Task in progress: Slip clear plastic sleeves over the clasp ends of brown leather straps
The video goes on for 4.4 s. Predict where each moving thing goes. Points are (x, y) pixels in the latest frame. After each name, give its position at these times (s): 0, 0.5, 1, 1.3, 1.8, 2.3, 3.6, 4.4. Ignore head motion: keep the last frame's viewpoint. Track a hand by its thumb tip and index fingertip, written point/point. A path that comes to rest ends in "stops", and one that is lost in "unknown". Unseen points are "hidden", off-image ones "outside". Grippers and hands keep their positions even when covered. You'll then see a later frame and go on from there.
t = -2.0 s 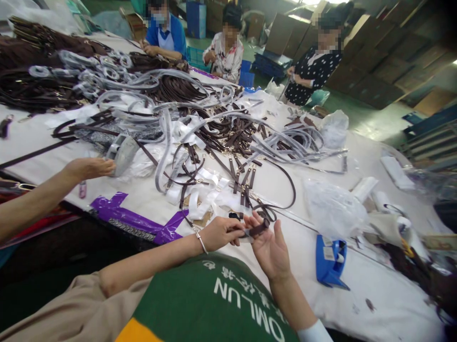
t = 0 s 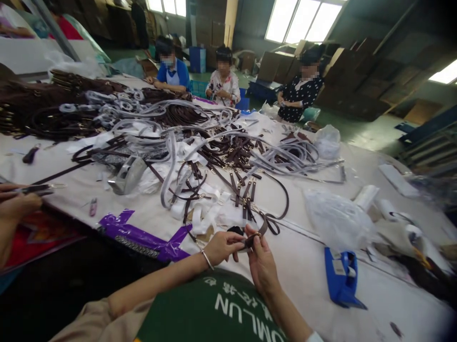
brown leather strap with clasp: (271, 219) (274, 220) (270, 214) (271, 217) (274, 230) (273, 232) (271, 228) (277, 233)
clear plastic sleeve: (243, 243) (244, 238) (243, 236) (244, 238) (248, 238) (241, 246) (221, 255) (254, 262)
left hand: (246, 245)/(248, 241) (249, 241)/(250, 235) (249, 235)/(251, 233) (248, 237)/(250, 236) (250, 234)/(253, 235) (243, 244)/(244, 241) (185, 235)/(184, 233) (255, 267)/(251, 271)
right hand: (258, 237)/(252, 229) (257, 235)/(254, 226) (254, 232)/(248, 226) (257, 230)/(252, 222) (252, 236)/(248, 230) (242, 248)/(241, 244) (250, 245)/(248, 242) (268, 251)/(259, 251)

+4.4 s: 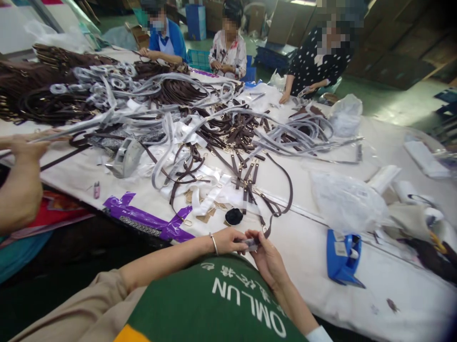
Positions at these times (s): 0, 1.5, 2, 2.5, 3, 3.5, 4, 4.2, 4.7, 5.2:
brown leather strap with clasp: (275, 217) (305, 219) stops
brown leather strap with clasp: (232, 171) (240, 179) (235, 189) (269, 189) (255, 189) (233, 193) (225, 196) (228, 194) (236, 192) (255, 192)
clear plastic sleeve: hidden (253, 200) (246, 213) (235, 230) (240, 232) (220, 226) (224, 215) (220, 198) (218, 210) (236, 214)
left hand: (250, 249)/(246, 252) (246, 202)/(245, 203) (243, 219)/(240, 217) (235, 233)/(240, 230) (239, 234)/(242, 233) (220, 222)/(224, 224) (228, 215)/(232, 218) (213, 203)/(223, 202) (222, 220)/(226, 223) (243, 235)/(250, 235)
right hand: (263, 234)/(255, 233) (262, 203)/(260, 212) (246, 217)/(248, 223) (280, 204)/(274, 198) (260, 200)/(254, 198) (242, 203)/(241, 201) (235, 205)/(231, 202) (238, 203)/(235, 201) (243, 203)/(240, 201) (268, 202)/(265, 200)

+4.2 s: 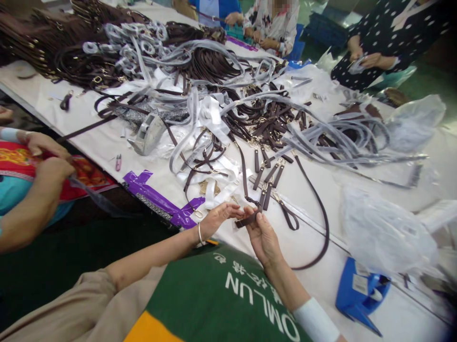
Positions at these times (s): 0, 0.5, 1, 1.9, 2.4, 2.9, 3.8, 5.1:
brown leather strap with clasp: (248, 199) (258, 200) (281, 205) (338, 193) (308, 202) (286, 203) (248, 202) (264, 201)
clear plastic sleeve: (239, 204) (234, 215) (250, 218) (277, 234) (273, 236) (264, 230) (244, 228) (243, 227)
left hand: (232, 209)/(242, 208) (238, 229)/(240, 231) (253, 242)/(261, 244) (271, 235)/(274, 234) (268, 235)/(272, 234) (263, 234)/(268, 229) (242, 232)/(244, 234) (245, 224)/(250, 223)
right hand: (260, 215)/(255, 210) (265, 216)/(261, 212) (295, 223)/(292, 218) (358, 213)/(354, 205) (318, 220)/(313, 212) (291, 217)/(289, 213) (265, 214)/(252, 211) (257, 226)/(257, 217)

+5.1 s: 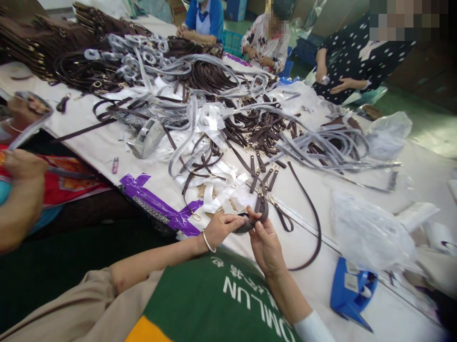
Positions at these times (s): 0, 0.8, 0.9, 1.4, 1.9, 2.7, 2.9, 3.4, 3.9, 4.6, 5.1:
brown leather strap with clasp: (263, 199) (257, 199) (258, 200) (264, 203) (264, 203) (263, 202) (262, 201) (256, 200) (268, 209) (263, 205) (261, 208)
clear plastic sleeve: (244, 224) (240, 225) (241, 225) (238, 230) (240, 230) (239, 227) (240, 225) (236, 236) (231, 239) (239, 228) (236, 229)
left hand: (246, 222)/(250, 221) (243, 222)/(247, 222) (244, 223)/(246, 222) (222, 245)/(221, 238) (192, 217)/(202, 214) (240, 234)/(242, 233) (240, 233)/(242, 229) (235, 239)/(237, 239) (232, 227)/(240, 225) (241, 225)/(240, 226) (236, 229)/(237, 230)
right hand: (257, 223)/(256, 215) (250, 223)/(246, 217) (249, 223)/(246, 217) (263, 219)/(261, 216) (265, 222)/(263, 218) (247, 224)/(248, 222) (243, 226)/(244, 223) (253, 219)/(248, 217) (260, 222)/(257, 220) (246, 230)/(246, 223) (246, 234)/(247, 229)

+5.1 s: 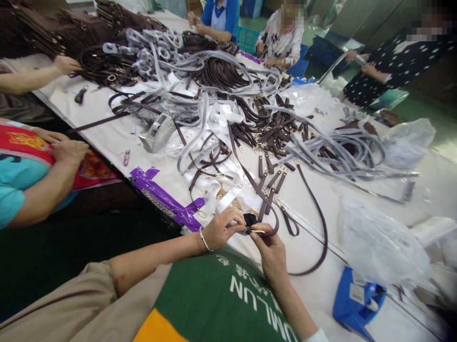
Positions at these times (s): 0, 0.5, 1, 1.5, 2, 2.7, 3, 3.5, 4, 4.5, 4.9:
brown leather strap with clasp: (326, 246) (326, 246) (326, 246) (326, 246) (326, 246) (326, 246) (326, 246) (326, 246) (326, 246) (326, 246) (320, 261)
brown leather strap with clasp: (271, 209) (266, 209) (268, 205) (269, 204) (248, 212) (242, 212) (258, 205) (252, 208) (276, 211) (395, 257) (320, 253)
clear plastic sleeve: hidden hidden hidden hidden hidden hidden hidden hidden hidden (251, 265) (264, 269)
clear plastic sleeve: (244, 229) (242, 234) (245, 228) (250, 224) (244, 226) (245, 227) (250, 227) (254, 228) (264, 240) (277, 257) (265, 264)
left hand: (245, 229)/(246, 230) (247, 231)/(246, 233) (247, 234)/(251, 228) (247, 227)/(250, 217) (245, 228)/(241, 230) (250, 230)/(245, 232) (248, 232)/(246, 233) (253, 235)/(250, 236) (265, 249)/(266, 239) (186, 224)/(191, 216) (263, 263)/(263, 250)
right hand: (254, 234)/(255, 230) (249, 242)/(251, 238) (254, 232)/(254, 229) (262, 229)/(263, 222) (254, 235)/(251, 230) (252, 236)/(249, 226) (260, 227)/(253, 223) (257, 231)/(254, 225) (274, 240)/(270, 231) (346, 291)/(344, 280) (279, 273)/(278, 269)

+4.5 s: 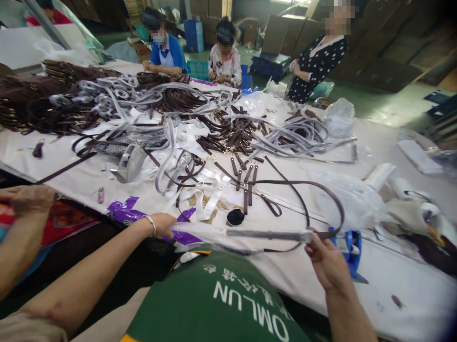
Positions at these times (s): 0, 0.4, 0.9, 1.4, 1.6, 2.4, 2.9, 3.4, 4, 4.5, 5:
brown leather strap with clasp: (307, 220) (306, 231) (306, 238) (316, 207) (315, 208) (301, 225) (284, 243) (266, 258) (269, 260) stops
brown leather strap with clasp: (332, 198) (297, 221) (304, 225) (322, 214) (333, 223) (297, 224) (299, 239) (285, 252) (289, 253) (281, 256) (279, 254)
clear plastic sleeve: (239, 251) (257, 255) (269, 256) (305, 270) (312, 273) (279, 258) (319, 282) (305, 268) (294, 249) (288, 252) (286, 251)
clear plastic sleeve: (257, 234) (257, 250) (269, 252) (303, 256) (310, 258) (282, 248) (326, 278) (304, 264) (292, 246) (287, 250) (285, 248)
left hand: (172, 237)/(176, 228) (254, 249)/(253, 238) (266, 261)/(262, 258) (310, 256)/(300, 253) (313, 256)/(303, 254) (279, 255)/(270, 249) (322, 250)/(307, 245) (301, 269)/(288, 268) (305, 256)/(290, 265) (295, 265)/(287, 272) (291, 262)/(284, 269)
right hand: (312, 238)/(311, 231) (271, 252)/(270, 251) (280, 251)/(274, 252) (321, 226)/(311, 222) (335, 230)/(325, 224) (299, 245)/(284, 238) (323, 251)/(307, 252) (311, 273)/(306, 257) (306, 260)/(302, 259) (295, 262)/(288, 258) (290, 259)/(287, 260)

